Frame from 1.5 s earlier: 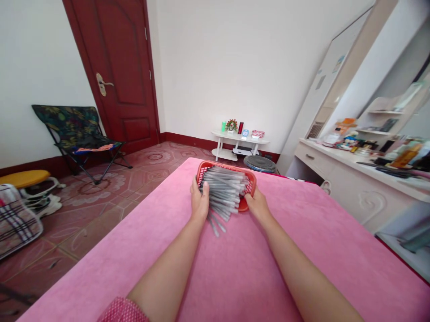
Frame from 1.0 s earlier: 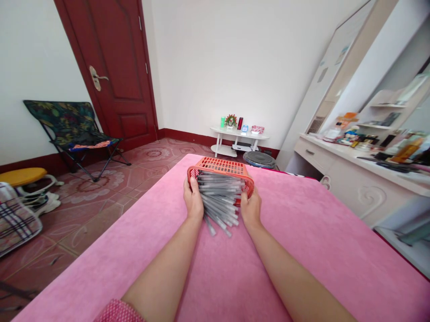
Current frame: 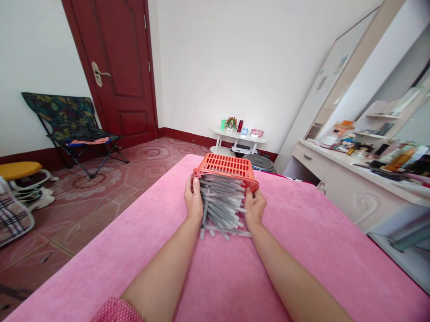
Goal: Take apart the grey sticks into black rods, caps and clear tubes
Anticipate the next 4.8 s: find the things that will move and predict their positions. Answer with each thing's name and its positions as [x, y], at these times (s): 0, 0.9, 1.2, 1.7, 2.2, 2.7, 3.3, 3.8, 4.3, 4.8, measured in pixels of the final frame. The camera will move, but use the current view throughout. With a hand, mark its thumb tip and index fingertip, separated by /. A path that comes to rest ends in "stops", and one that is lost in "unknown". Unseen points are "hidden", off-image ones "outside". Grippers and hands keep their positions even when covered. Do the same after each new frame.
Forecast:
red plastic basket: [226, 171] [228, 166] [227, 167] [228, 169] [227, 173] [235, 169] [227, 164] [230, 160] [280, 165] hidden
left hand: [196, 180]/[197, 173] [190, 181]/[195, 175] [190, 181]/[196, 175] [196, 181]/[204, 179] [189, 182]/[196, 175] stops
right hand: [249, 189]/[248, 183] [251, 182]/[251, 176] [248, 183]/[248, 177] [248, 187]/[251, 178] [244, 187]/[253, 173] [250, 187]/[253, 179] [244, 180]/[248, 170] [244, 176]/[248, 170] [298, 181]/[301, 174] unknown

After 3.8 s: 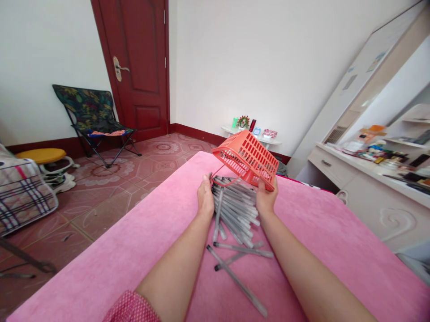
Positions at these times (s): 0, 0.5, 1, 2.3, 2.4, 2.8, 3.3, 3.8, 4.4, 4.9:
red plastic basket: [247, 160] [300, 170] hidden [367, 238] [374, 244] [385, 249] stops
left hand: [204, 178]/[212, 173] [203, 178]/[212, 174] [202, 180]/[212, 175] [203, 181]/[213, 176] [203, 181]/[213, 177] [202, 180]/[212, 177] [194, 177]/[208, 175] [184, 175]/[204, 172] [197, 172]/[207, 171] [238, 188]/[232, 177]
right hand: [261, 179]/[265, 172] [322, 188]/[326, 182] unknown

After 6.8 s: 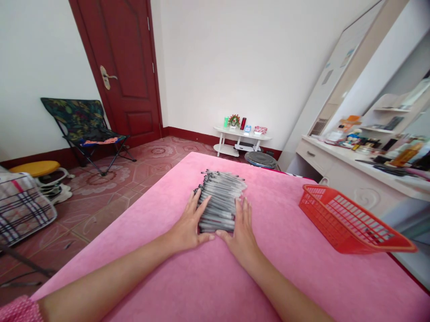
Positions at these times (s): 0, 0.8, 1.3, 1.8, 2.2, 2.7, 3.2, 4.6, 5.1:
clear pen cap: hidden hidden hidden hidden hidden hidden hidden [218, 274] [224, 251]
left hand: [213, 237]/[210, 197] [214, 234]/[206, 190] [214, 225]/[204, 189] [205, 201]/[198, 186] [200, 192]/[197, 182] [200, 195]/[193, 181] [205, 225]/[200, 191] [219, 230]/[221, 235] [213, 222]/[216, 226]
right hand: [222, 227]/[239, 199] [243, 173]/[245, 172] [247, 170]/[242, 170] [235, 199]/[241, 190] [228, 196]/[233, 185] [217, 222]/[210, 205] [217, 231]/[216, 217] [216, 246]/[214, 249] [221, 250]/[221, 248]

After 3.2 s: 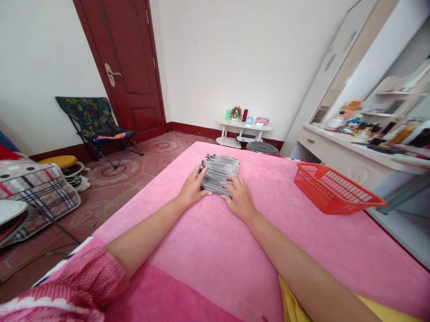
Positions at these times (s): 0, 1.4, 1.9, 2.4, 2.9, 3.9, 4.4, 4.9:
grey pen with clear barrel: hidden [219, 188] [217, 187] [216, 187] [219, 188] [218, 186] [218, 186] [226, 182]
clear pen cap: hidden [225, 210] [229, 203] [259, 203] [260, 205] [263, 211] stops
left hand: [213, 194]/[207, 168] [224, 187]/[226, 194] [219, 184]/[222, 188] [214, 182]/[219, 185] [216, 184]/[222, 186] [219, 186]/[223, 188] [221, 187]/[225, 188] [228, 191]/[229, 199]
right hand: [222, 196]/[221, 186] [223, 198]/[220, 204] [226, 207]/[226, 207] [258, 205]/[260, 204] [260, 208]/[263, 207] unknown

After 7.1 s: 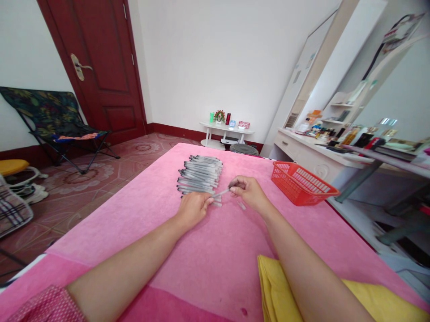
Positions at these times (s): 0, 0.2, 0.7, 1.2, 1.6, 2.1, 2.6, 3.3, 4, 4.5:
grey pen with clear barrel: [221, 193] [221, 194] [200, 185] [215, 200] [228, 187] [227, 184] [228, 184] [230, 191] [250, 169] [224, 186]
small black pen plug: hidden [232, 185] [240, 196] [239, 197] [239, 197] [238, 199] [238, 199] [238, 199] [238, 199] hidden
left hand: [212, 200]/[210, 206] [214, 197]/[208, 210] [204, 186]/[206, 189] [218, 198]/[222, 206] [220, 206]/[223, 207] [219, 203]/[221, 200] [221, 208]/[222, 198] [212, 194]/[214, 195] [219, 204]/[220, 211] [217, 199]/[222, 205]
right hand: [230, 190]/[230, 188] [233, 189]/[232, 186] [240, 196]/[238, 196] [216, 188]/[217, 197] [231, 179]/[230, 184] [230, 176]/[230, 183] [232, 176]/[233, 184] [220, 189]/[217, 192] [250, 168]/[249, 171] [216, 193]/[217, 195]

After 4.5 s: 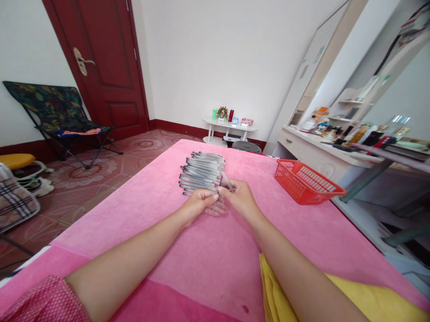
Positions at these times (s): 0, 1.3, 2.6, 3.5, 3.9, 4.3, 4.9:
red plastic basket: [306, 182] [306, 182] [306, 182] [300, 191] [303, 193] stops
grey pen with clear barrel: [226, 183] [233, 187] [234, 184] [294, 185] [301, 173] hidden hidden
thin black refill rod: [220, 185] [237, 193] [233, 189] [243, 193] stops
left hand: [219, 196]/[224, 202] [219, 190]/[222, 194] [175, 168]/[176, 178] [177, 172]/[180, 180] [177, 172]/[180, 181] [175, 170]/[179, 180] [180, 170]/[186, 172]
right hand: [219, 190]/[219, 192] [235, 196]/[235, 197] [230, 192]/[229, 190] [303, 194]/[304, 193] [290, 178]/[297, 182] [251, 173]/[250, 172] [217, 197]/[216, 196]

